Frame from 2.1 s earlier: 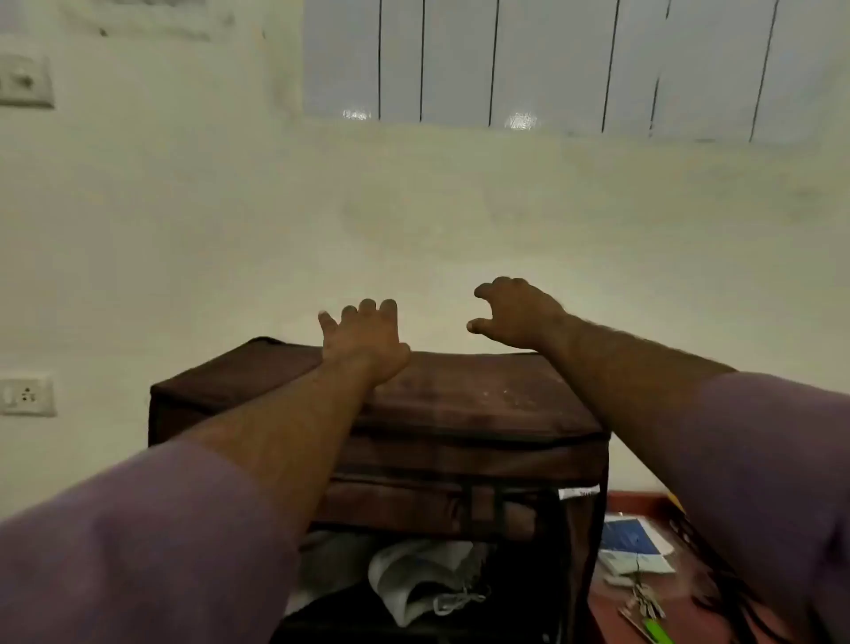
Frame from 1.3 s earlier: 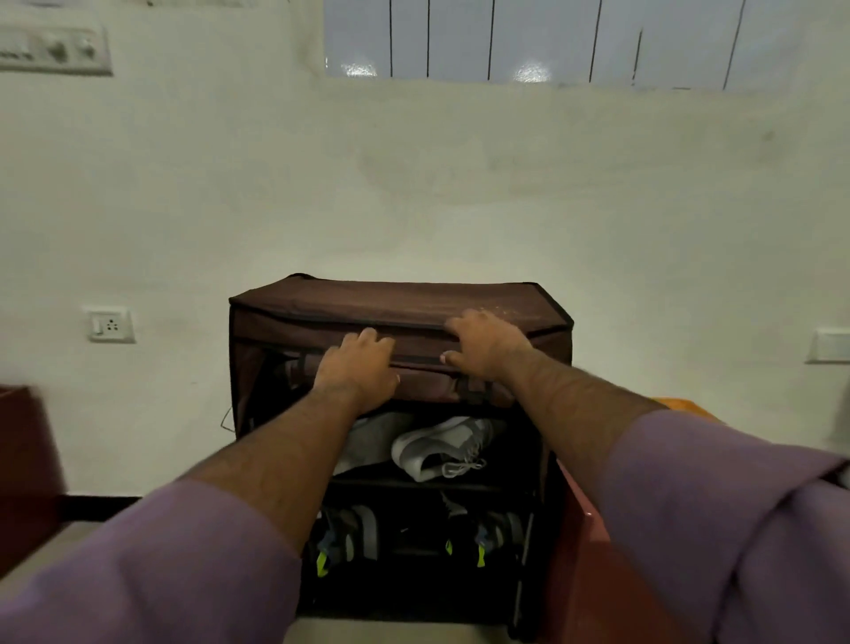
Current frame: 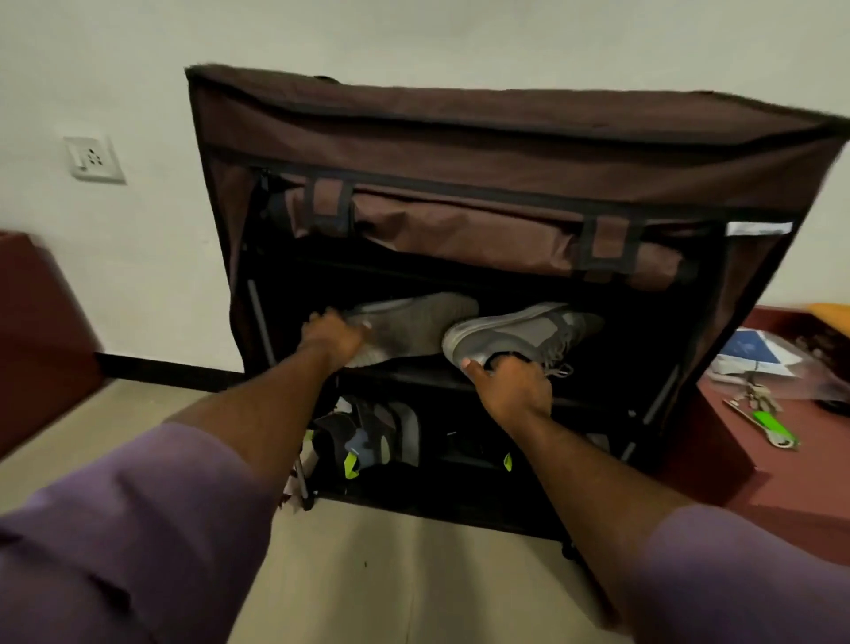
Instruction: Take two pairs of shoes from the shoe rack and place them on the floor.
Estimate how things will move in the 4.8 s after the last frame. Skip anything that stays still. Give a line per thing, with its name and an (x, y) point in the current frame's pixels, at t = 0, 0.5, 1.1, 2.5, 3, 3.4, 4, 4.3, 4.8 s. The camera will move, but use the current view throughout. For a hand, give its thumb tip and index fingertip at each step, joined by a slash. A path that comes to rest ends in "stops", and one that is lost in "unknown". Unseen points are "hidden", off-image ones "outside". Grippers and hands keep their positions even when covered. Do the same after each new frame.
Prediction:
white and grey sneaker: (402, 328) (414, 337) (464, 437) outside outside outside outside (523, 627) outside
white and grey sneaker: (518, 337) (509, 334) (584, 410) outside outside outside outside outside outside
left hand: (370, 319)/(343, 324) (390, 327)/(368, 327) (467, 485)/(402, 479) outside outside outside outside outside/(457, 643) outside
right hand: (465, 356)/(490, 373) (479, 342)/(496, 330) (546, 458)/(571, 436) outside outside outside outside outside/(526, 634) outside

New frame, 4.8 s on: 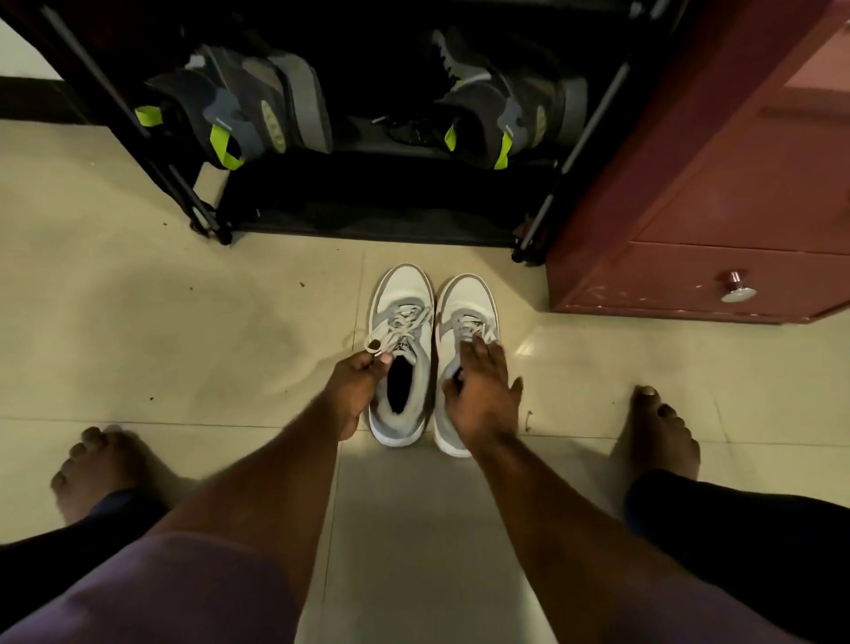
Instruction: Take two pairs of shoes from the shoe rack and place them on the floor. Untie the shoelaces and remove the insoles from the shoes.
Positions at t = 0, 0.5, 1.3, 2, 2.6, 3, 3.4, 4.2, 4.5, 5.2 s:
white and grey sneaker: (400, 353) (458, 347) (456, 336) (456, 336) (456, 336) (456, 336) (456, 336) (456, 336) (456, 336) (440, 334)
white and grey sneaker: (466, 339) (515, 344) (520, 339) (520, 339) (520, 339) (520, 339) (520, 339) (520, 339) (514, 327) (508, 364)
black high-top shoe with neon tabs: (242, 106) (242, 106) (242, 101) (266, 90) (143, 376) (237, 379) (236, 373) (228, 362) (243, 345) (244, 362)
black high-top shoe with neon tabs: (509, 109) (509, 109) (500, 96) (474, 83) (322, 379) (325, 370) (329, 378) (321, 345) (329, 345) (328, 350)
left hand: (391, 359)/(398, 362) (442, 357)/(435, 319) (267, 130)/(226, 118) (291, 124)/(259, 92) (144, 448)/(122, 428) (256, 426)/(259, 411) (307, 431)/(267, 372) (318, 390)/(271, 352) (340, 360)/(270, 338) (441, 398)/(441, 370)
right hand: (448, 375)/(457, 340) (504, 338)/(496, 319) (515, 162)/(459, 85) (488, 141)/(471, 118) (332, 407)/(349, 384) (303, 429)/(312, 418) (357, 444)/(362, 378) (375, 404)/(384, 352) (465, 395)/(471, 363) (514, 443)/(507, 424)

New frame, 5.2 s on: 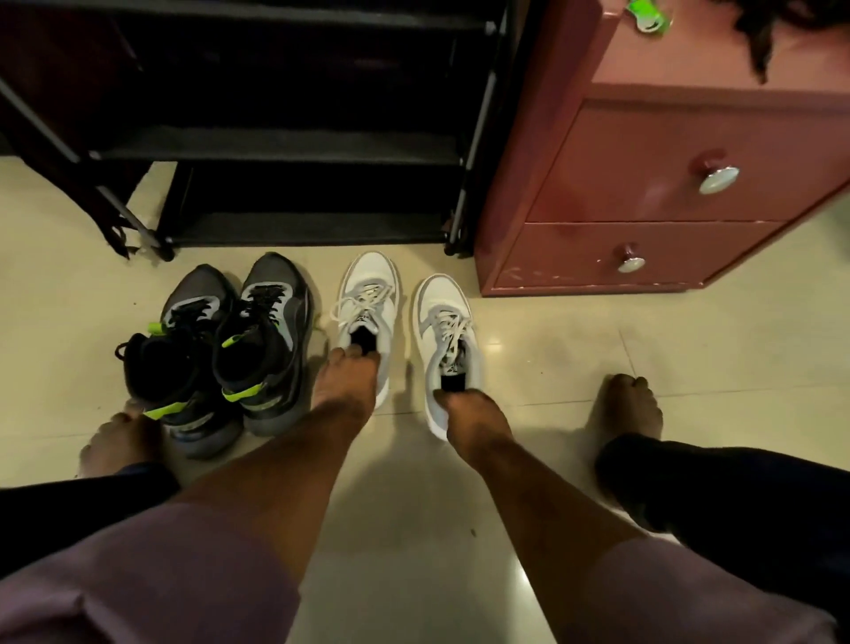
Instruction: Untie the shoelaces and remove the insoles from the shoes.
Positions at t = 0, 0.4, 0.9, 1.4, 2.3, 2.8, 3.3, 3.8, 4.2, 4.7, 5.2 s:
white and grey sneaker: (446, 348) (437, 408) (435, 410) (436, 407) (435, 409) (433, 410) (436, 402) (433, 395) (432, 392) (433, 386) (433, 377)
black insole: hidden (437, 446) (437, 446) (437, 446) (437, 446) (437, 446) (437, 446) (437, 446) (437, 446) (437, 446) (438, 389)
left hand: (375, 379)/(375, 354) (425, 394)/(424, 376) (433, 386)/(439, 386) (440, 395)/(444, 380) (391, 328)/(408, 353) (333, 391)/(327, 381) (410, 400)/(400, 409) (418, 400)/(411, 393) (422, 406)/(424, 363) (430, 358)/(420, 363) (430, 358)/(417, 359)
right hand: (443, 411)/(438, 397) (475, 398)/(465, 397) (451, 380)/(442, 378) (491, 291)/(490, 288) (467, 362)/(473, 356) (512, 374)/(545, 347) (481, 394)/(476, 396) (443, 426)/(443, 410) (443, 384)/(445, 378) (439, 419)/(445, 408) (436, 392)/(444, 393)

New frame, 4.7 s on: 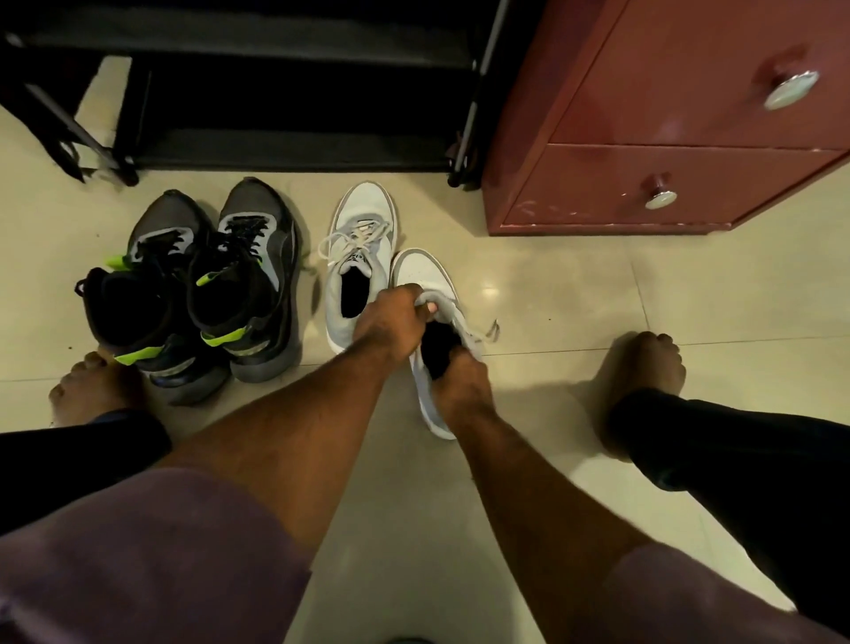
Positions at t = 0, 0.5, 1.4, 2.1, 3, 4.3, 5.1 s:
white and grey sneaker: (436, 332) (436, 323) (435, 318) (445, 307) (432, 296) (450, 235) (450, 235)
black insole: (438, 348) (444, 339) (455, 345) (456, 377) (478, 384) (452, 323) (456, 416)
left hand: (432, 301)/(421, 307) (432, 301)/(418, 303) (420, 315)/(427, 317) (429, 297)/(431, 294) (452, 311)/(462, 294) (408, 321)/(423, 301) (386, 380)/(389, 356)
right hand: (441, 367)/(447, 355) (438, 338)/(446, 340) (451, 328)/(455, 334) (448, 378)/(456, 378) (465, 370)/(476, 369) (458, 331)/(458, 318) (461, 403)/(479, 387)

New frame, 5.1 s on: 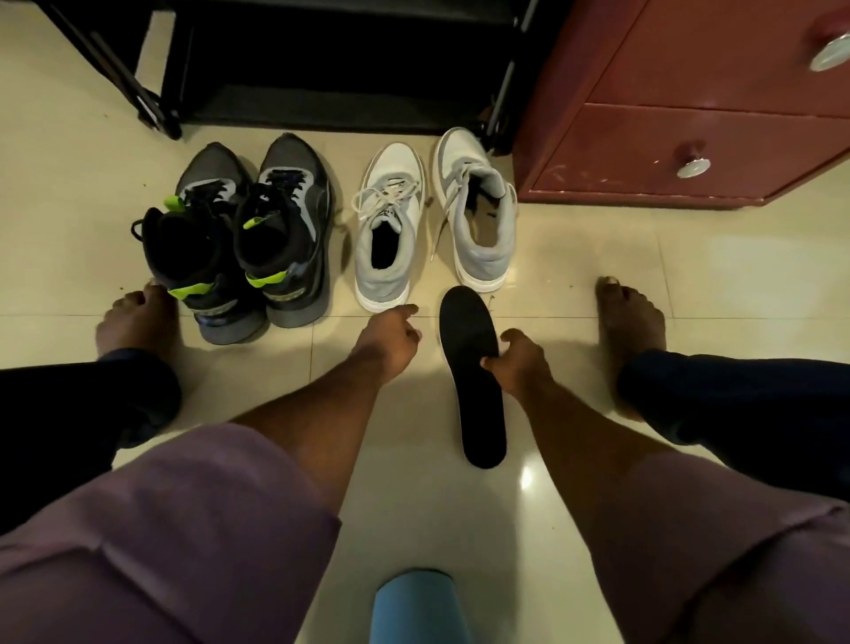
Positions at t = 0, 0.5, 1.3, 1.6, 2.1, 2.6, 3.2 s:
left hand: (413, 332)/(416, 311) (366, 224)/(379, 210) (390, 224)/(378, 219) (387, 227)/(365, 203) (390, 227)/(370, 205) (393, 213)/(395, 203) (368, 177)/(363, 197)
right hand: (482, 359)/(500, 345) (425, 233)/(417, 223) (408, 195)/(401, 194) (399, 217)/(379, 203) outside (411, 219)/(403, 215) (457, 155)/(457, 153)

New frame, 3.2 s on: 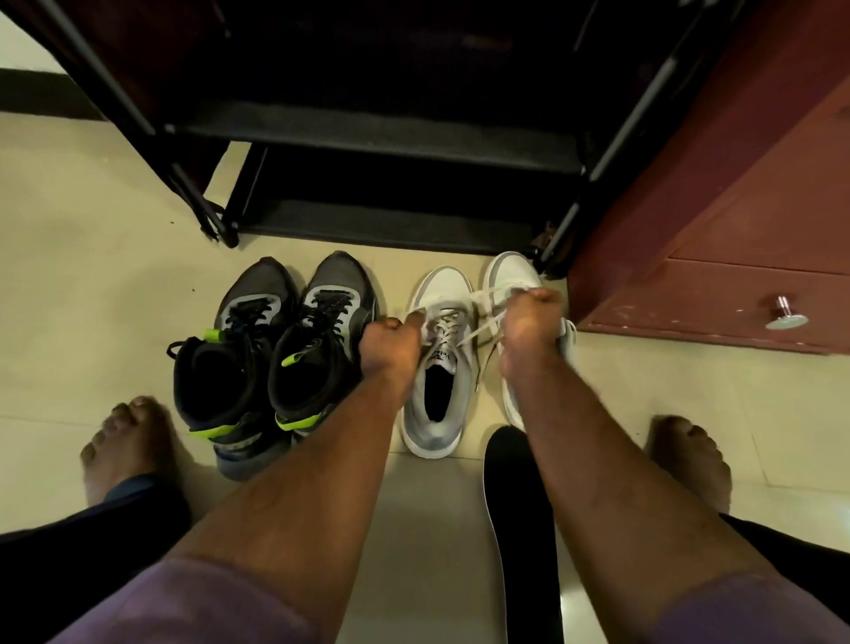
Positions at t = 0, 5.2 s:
white and grey sneaker: (440, 359) (413, 316)
black insole: (437, 393) (451, 379)
left hand: (419, 309)/(411, 332) (379, 305)/(399, 321)
right hand: (517, 293)/(514, 288) (435, 385)/(445, 382)

